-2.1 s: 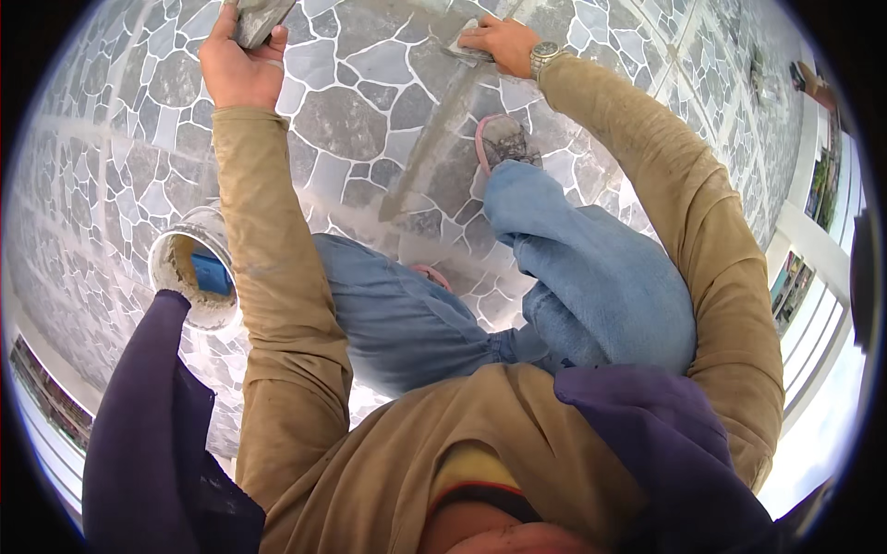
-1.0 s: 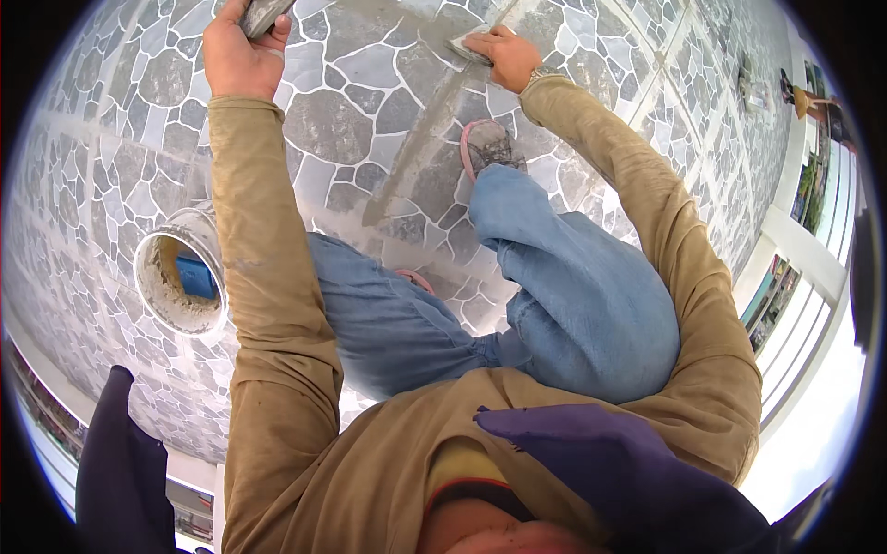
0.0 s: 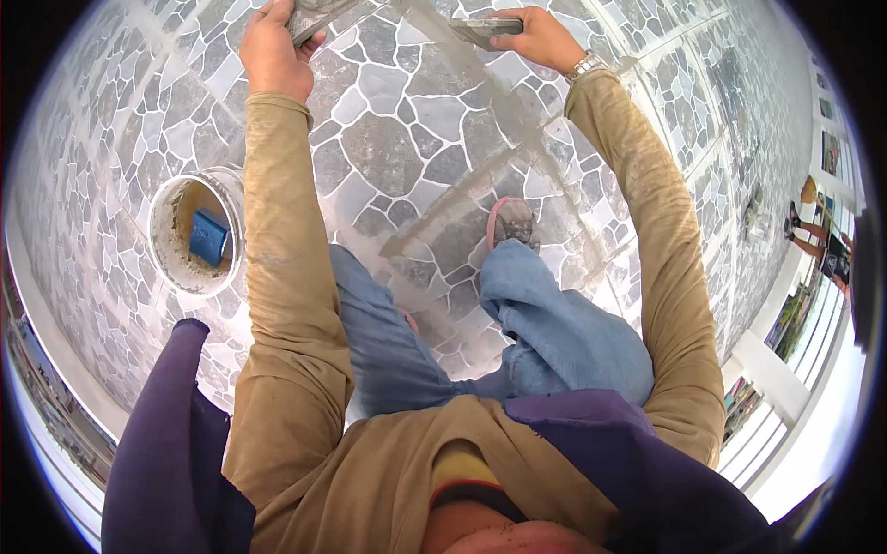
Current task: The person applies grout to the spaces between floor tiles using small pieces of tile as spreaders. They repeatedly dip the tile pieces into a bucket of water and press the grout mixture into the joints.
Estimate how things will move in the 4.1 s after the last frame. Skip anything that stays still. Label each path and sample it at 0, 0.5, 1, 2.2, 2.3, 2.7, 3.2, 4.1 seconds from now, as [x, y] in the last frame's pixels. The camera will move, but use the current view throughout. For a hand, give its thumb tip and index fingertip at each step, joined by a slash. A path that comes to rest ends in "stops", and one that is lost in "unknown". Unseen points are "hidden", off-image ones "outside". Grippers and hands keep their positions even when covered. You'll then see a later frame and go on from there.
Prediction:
grout-covered flat spreader: [319, 12] [284, 23] [282, 34] [328, 21] [343, 21] [309, 30] [325, 13] [340, 19]
flat spreader with dark grip: [485, 30] [445, 11] hidden [507, 101] [509, 114] [531, 132] [509, 105] [560, 164]
left hand: outside [248, 11]/[256, 7] [258, 12]/[269, 7] [326, 24]/[315, 3] [340, 8]/outside outside [295, 1]/outside [333, 10]/outside
right hand: [498, 42]/[483, 24] [458, 21]/[439, 9] outside [513, 121]/[511, 97] [502, 136]/[499, 116] [529, 136]/[539, 131] [509, 127]/[516, 111] [585, 174]/[559, 154]

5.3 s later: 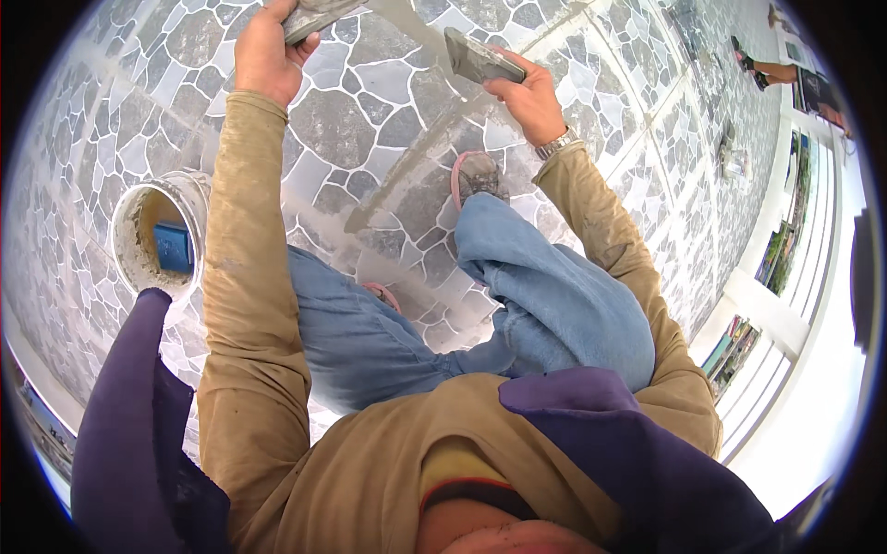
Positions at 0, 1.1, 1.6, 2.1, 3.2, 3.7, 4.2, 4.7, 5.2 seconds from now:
grout-covered flat spreader: [319, 14] outside outside outside outside [416, 2] [406, 2] outside outside
flat spreader with dark grip: [480, 60] outside outside [532, 46] outside outside outside outside [442, 6]
right hand: [495, 89]/[485, 56] [526, 0]/outside outside [550, 2]/[533, 5] outside outside outside outside outside/[461, 0]

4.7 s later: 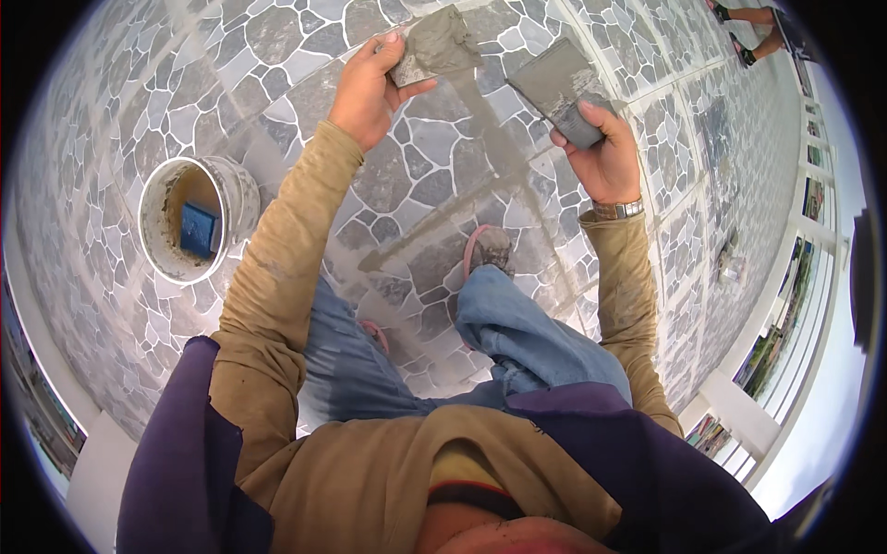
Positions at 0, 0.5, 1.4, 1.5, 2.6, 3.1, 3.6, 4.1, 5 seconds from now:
grout-covered flat spreader: [434, 47] [465, 36] [476, 82] [481, 84] [502, 87] [438, 116] [359, 149] [192, 119] [159, 155]
flat spreader with dark grip: [561, 90] [501, 95] [597, 70] [595, 68] [571, 68] [589, 86] [404, 134] [428, 5] [346, 61]
left hand: [396, 36]/[413, 32] [439, 62]/[434, 23] [441, 76]/[453, 70] [446, 74]/[463, 75] [454, 72]/[490, 82] [407, 90]/[430, 94] [347, 101]/[366, 104] [143, 115]/[170, 91] [118, 160]/[127, 148]
right hand: [589, 108]/[575, 96] [539, 95]/[518, 94] [618, 95]/[614, 71] [610, 96]/[612, 69] [553, 111]/[566, 67] [592, 104]/[594, 84] [468, 133]/[409, 138] [443, 12]/outside [361, 67]/[352, 55]

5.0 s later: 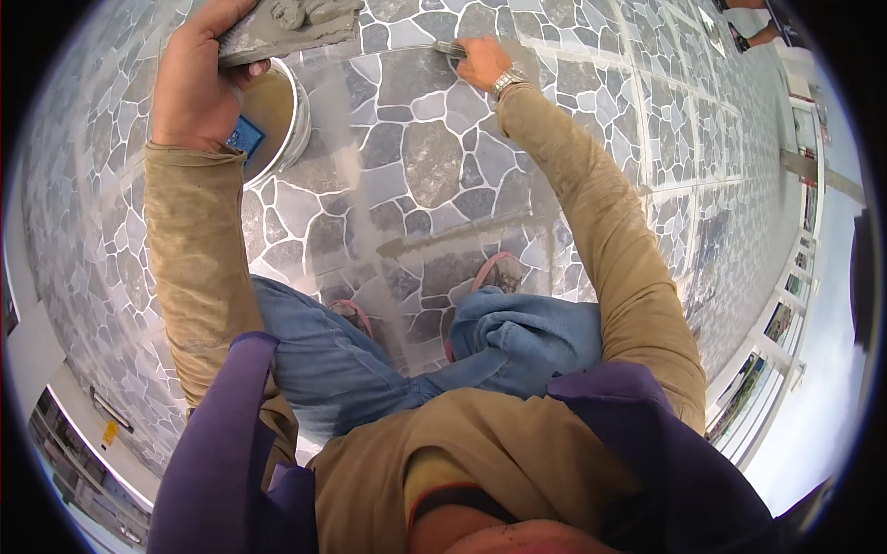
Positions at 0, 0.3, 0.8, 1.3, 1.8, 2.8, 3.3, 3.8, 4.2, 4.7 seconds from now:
grout-covered flat spreader: [291, 25] [271, 35] [311, 21] [274, 33] [303, 11] hidden hidden hidden hidden hidden
flat spreader with dark grip: [449, 51] [488, 69] [425, 42] [463, 77] [418, 47] [459, 27] [448, 53] [499, 40] [392, 39] [404, 50]
left hand: outside [218, 5]/outside outside [222, 10]/[241, 12] outside outside [196, 1]/outside outside [177, 5]/outside outside
right hand: [462, 64]/[456, 49] [506, 85]/[490, 64] [426, 55]/[435, 44] [483, 93]/[467, 74] [425, 54]/[436, 43] [459, 37]/[449, 23] [469, 68]/[456, 46] [496, 41]/[507, 35] [404, 62]/[396, 45] [409, 70]/[398, 51]

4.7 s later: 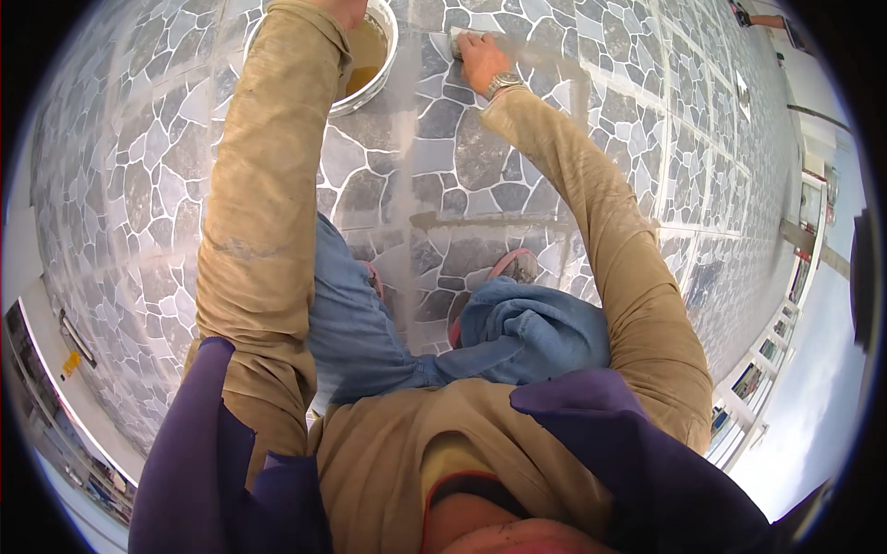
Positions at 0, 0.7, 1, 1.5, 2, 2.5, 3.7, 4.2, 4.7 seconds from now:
flat spreader with dark grip: [462, 42] [413, 27] [417, 55] [431, 39] [430, 41] [476, 45] [496, 51] [496, 73] [483, 31]
right hand: [462, 61]/[455, 42] [414, 32]/[423, 24] [429, 70]/[414, 56] [453, 48]/[435, 33] [441, 43]/[434, 36] [501, 53]/[475, 37] [501, 52]/[495, 47] [508, 85]/[498, 70] [475, 42]/[485, 42]

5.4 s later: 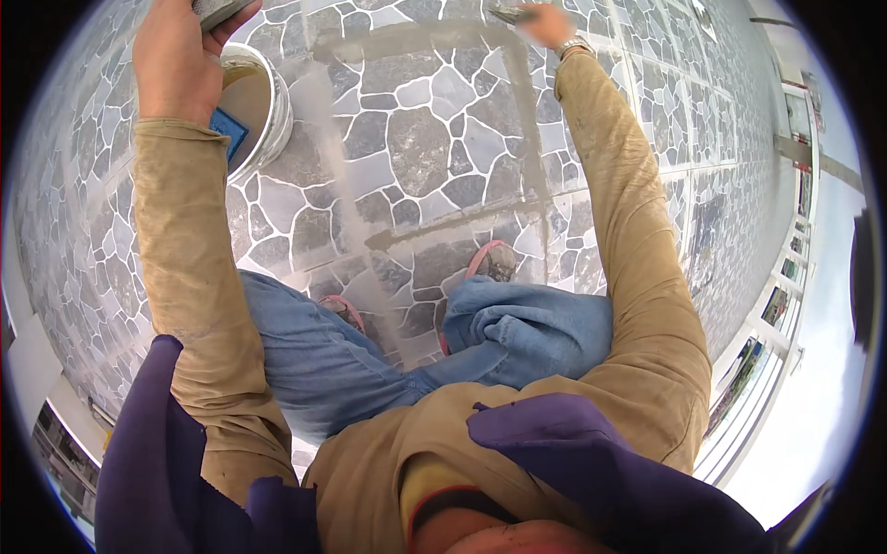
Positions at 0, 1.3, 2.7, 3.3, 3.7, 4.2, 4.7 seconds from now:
grout-covered flat spreader: [222, 10] outside [587, 99] [599, 103] [590, 125] hidden hidden
flat spreader with dark grip: [510, 15] [374, 17] [667, 140] [645, 170] [638, 159] [568, 186] [459, 217]
left hand: outside outside [568, 75]/[588, 88] [584, 65]/[591, 71] [588, 85]/[592, 89] [537, 8]/[558, 18] outside/[545, 6]
right hand: [512, 23]/[508, 12] [370, 15]/[373, 14] [656, 167]/[667, 149] [674, 175]/[662, 179] [656, 153]/[649, 136] [564, 203]/[571, 187] [467, 234]/[465, 212]

